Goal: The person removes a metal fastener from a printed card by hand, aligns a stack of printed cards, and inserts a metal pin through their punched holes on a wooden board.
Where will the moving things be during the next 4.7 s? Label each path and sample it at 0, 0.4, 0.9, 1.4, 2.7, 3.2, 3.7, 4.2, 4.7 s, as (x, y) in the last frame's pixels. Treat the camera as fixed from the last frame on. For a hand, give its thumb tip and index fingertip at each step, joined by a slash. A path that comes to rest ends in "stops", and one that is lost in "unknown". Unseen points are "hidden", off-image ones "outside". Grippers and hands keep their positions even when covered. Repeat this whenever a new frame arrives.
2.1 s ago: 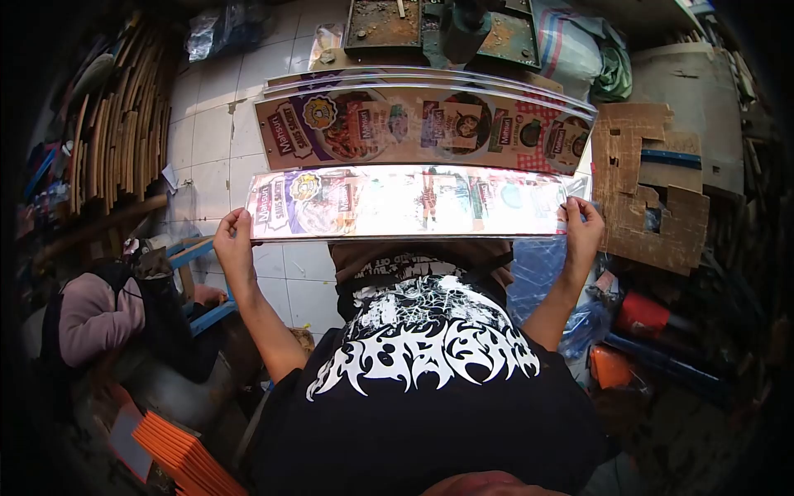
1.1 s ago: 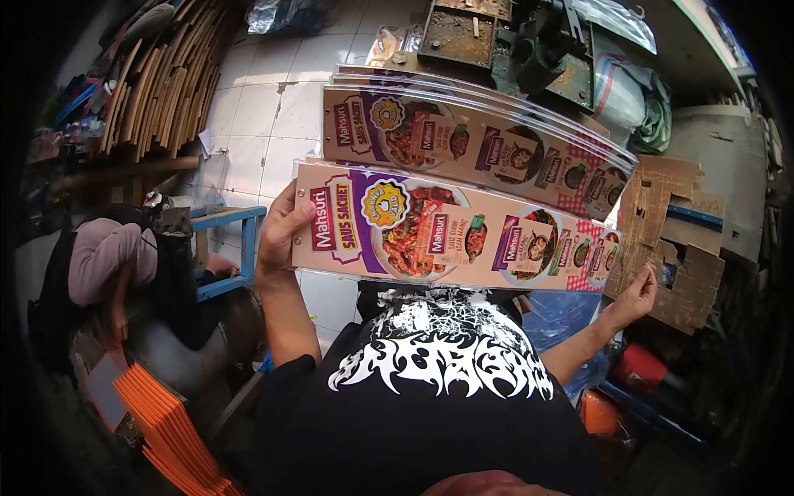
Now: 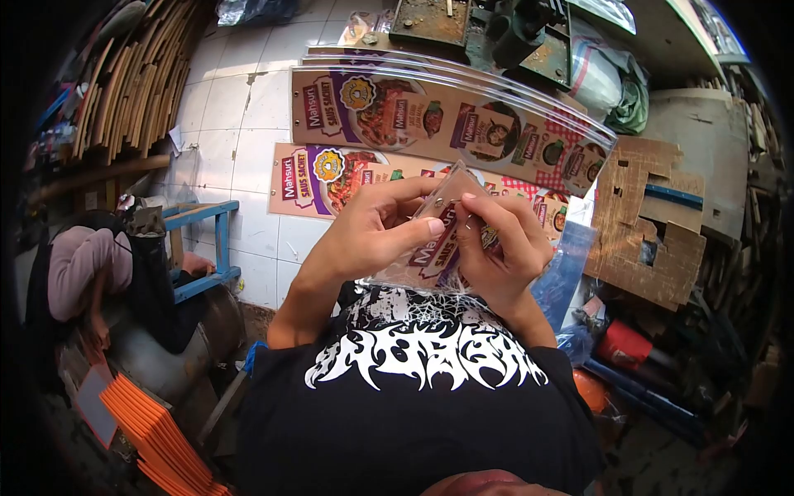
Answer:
printed Mahsuri card in clear sleeve: (449, 248) (453, 253) (449, 258) (450, 258) (452, 261) (465, 250) (488, 234) (489, 211) (486, 208)
left hand: (437, 231)/(453, 188) (436, 238)/(458, 190) (437, 244)/(454, 188) (440, 244)/(455, 192) (431, 248)/(440, 224) (426, 231)/(437, 208) (425, 241)/(435, 204) (426, 243)/(432, 199) (424, 249)/(432, 201)
right hand: (465, 209)/(470, 196) (470, 217)/(475, 202) (472, 222)/(477, 210) (470, 225)/(475, 213) (466, 235)/(474, 223) (485, 244)/(479, 232) (504, 207)/(510, 193) (457, 229)/(462, 217) (451, 229)/(455, 212)

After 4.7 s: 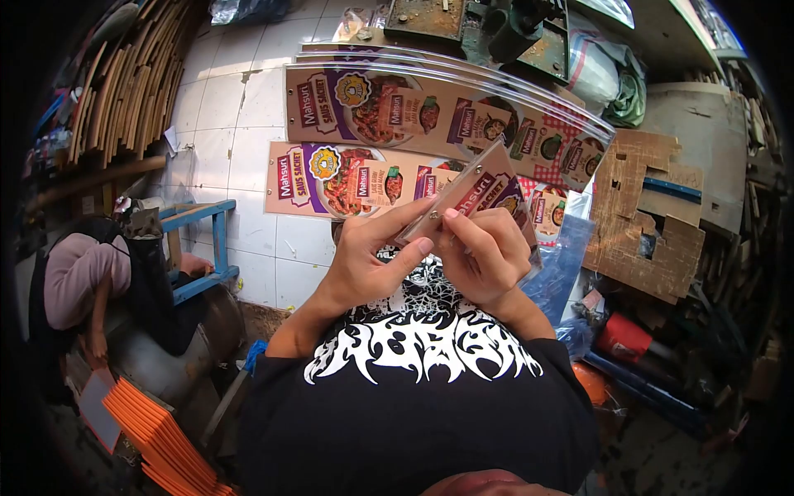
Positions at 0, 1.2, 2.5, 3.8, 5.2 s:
printed Mahsuri card in clear sleeve: (484, 205) (477, 227) (447, 275) (434, 273) (433, 269)
small metal pin tool: hidden hidden (548, 245) (426, 193) (425, 190)
left hand: (422, 246)/(429, 199) (400, 223)/(406, 198) (378, 192)/(396, 186) (394, 203)/(405, 185) (375, 193)/(405, 183)
right hand: (449, 226)/(452, 210) (511, 192)/(515, 183) (540, 267)/(554, 230) (435, 211)/(445, 201) (431, 210)/(441, 200)

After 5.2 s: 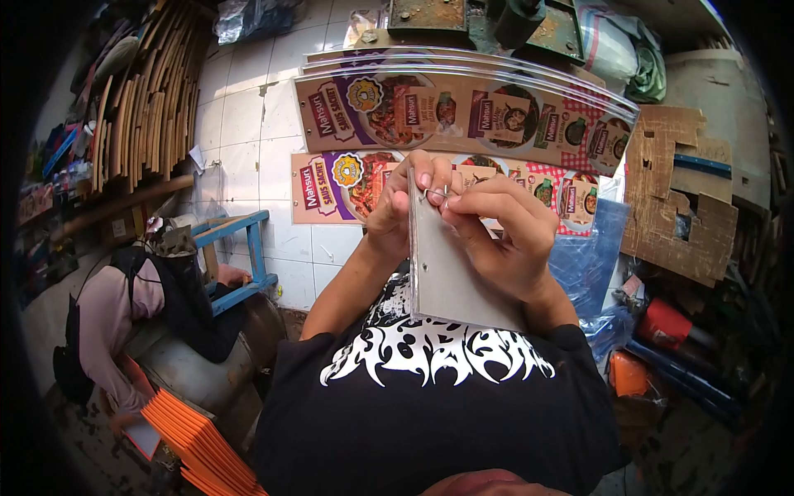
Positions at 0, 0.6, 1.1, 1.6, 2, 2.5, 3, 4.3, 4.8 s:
printed Mahsuri card in clear sleeve: (455, 275) (457, 277) (457, 279) (458, 282) (457, 282) (456, 279) (452, 275) (427, 271) (428, 279)
small metal pin tool: (440, 193) (442, 195) (444, 198) (447, 201) (440, 197) (438, 200) (449, 201) (413, 222) (414, 230)
left hand: (389, 202)/(420, 188) (392, 203)/(421, 187) (406, 211)/(416, 185) (413, 218)/(417, 185) (414, 216)/(416, 188) (410, 215)/(413, 192) (395, 210)/(402, 190) (372, 215)/(393, 200) (363, 207)/(385, 206)
right hand: (449, 213)/(457, 203) (451, 211)/(460, 203) (453, 216)/(461, 208) (453, 216)/(462, 209) (449, 213)/(455, 209) (446, 217)/(453, 202) (467, 199)/(462, 186) (430, 224)/(429, 213) (431, 233)/(430, 219)

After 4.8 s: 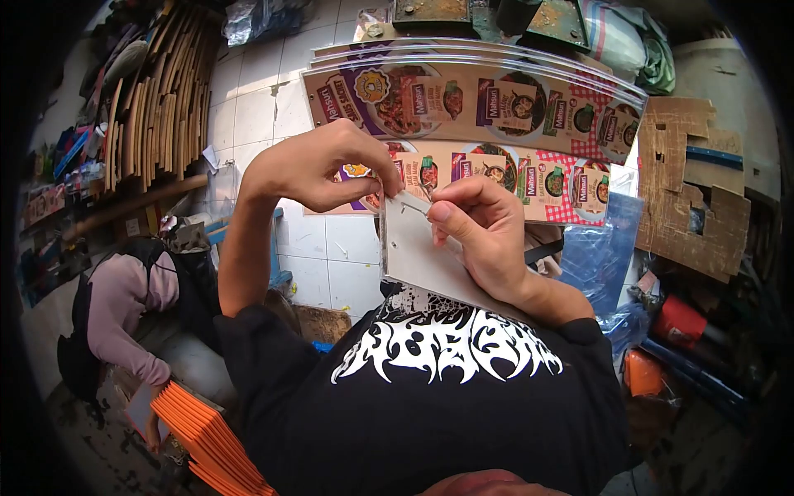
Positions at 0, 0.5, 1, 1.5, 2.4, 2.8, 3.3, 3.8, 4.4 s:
left hand: (369, 189)/(390, 188) (374, 200)/(385, 198) (373, 206)/(384, 202) (376, 206)/(378, 200) (368, 207)/(379, 198) (372, 191)/(381, 182) (326, 226)/(321, 216) (395, 232)/(395, 208) (386, 212)/(380, 198)

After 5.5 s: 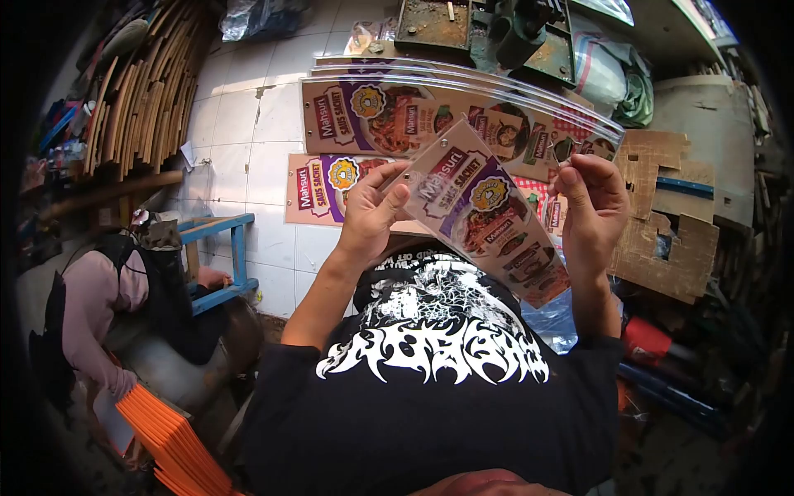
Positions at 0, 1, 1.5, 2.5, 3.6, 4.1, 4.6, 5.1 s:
printed Mahsuri card in clear sleeve: (486, 221) (465, 218) (464, 217) (470, 230) (461, 227) (463, 227) (475, 226) (459, 209)
small metal pin tool: (563, 164) hidden hidden (466, 191) (467, 193) hidden hidden hidden
left hand: (397, 190)/(404, 173) (428, 249)/(435, 192) (431, 252)/(441, 184) (432, 255)/(445, 186) (429, 244)/(446, 192) (428, 245)/(444, 188) (412, 221)/(423, 195) (300, 194)/(316, 172)
right hand: (563, 176)/(569, 161) (472, 203)/(489, 182) (474, 216)/(471, 197) (476, 212)/(477, 192) (469, 216)/(471, 202) (469, 220)/(472, 200) (497, 218)/(511, 210) (629, 206)/(628, 207)

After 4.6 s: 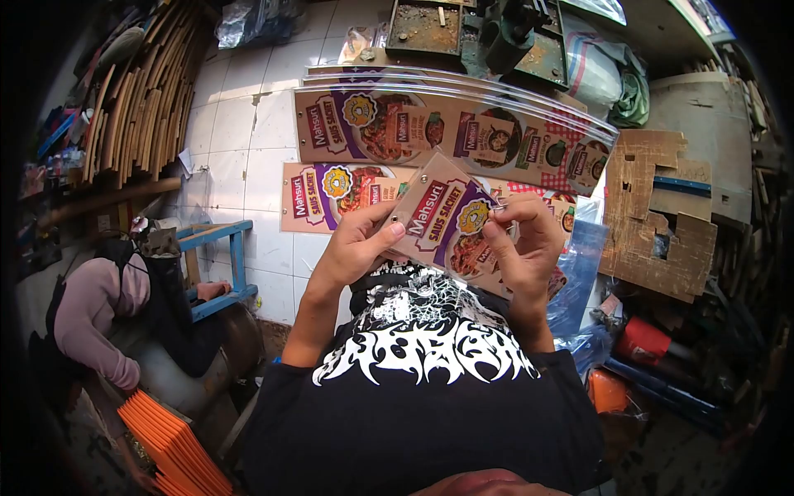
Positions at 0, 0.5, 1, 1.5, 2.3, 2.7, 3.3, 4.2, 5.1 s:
printed Mahsuri card in clear sleeve: (465, 233) (449, 217) (448, 133) (450, 140) (449, 138) (455, 144) stops
printed Mahsuri card in clear sleeve: (403, 193) (403, 193) (403, 193) (403, 193) (403, 193) (403, 193) (440, 209) stops
left hand: (402, 231)/(414, 204) (293, 206)/(308, 182) (285, 149)/(288, 133) (297, 164)/(296, 144) (301, 150)/(290, 148) (282, 188)/(274, 185) (286, 188)/(277, 189) (299, 176)/(278, 178) (299, 174)/(273, 193)
right hand: (485, 226)/(499, 218) (622, 209)/(621, 210) (600, 188)/(601, 186) (587, 178)/(588, 178) (564, 158)/(569, 159) (603, 208)/(605, 201) (583, 219)/(581, 217) (586, 218)/(584, 215) (594, 213)/(590, 210)

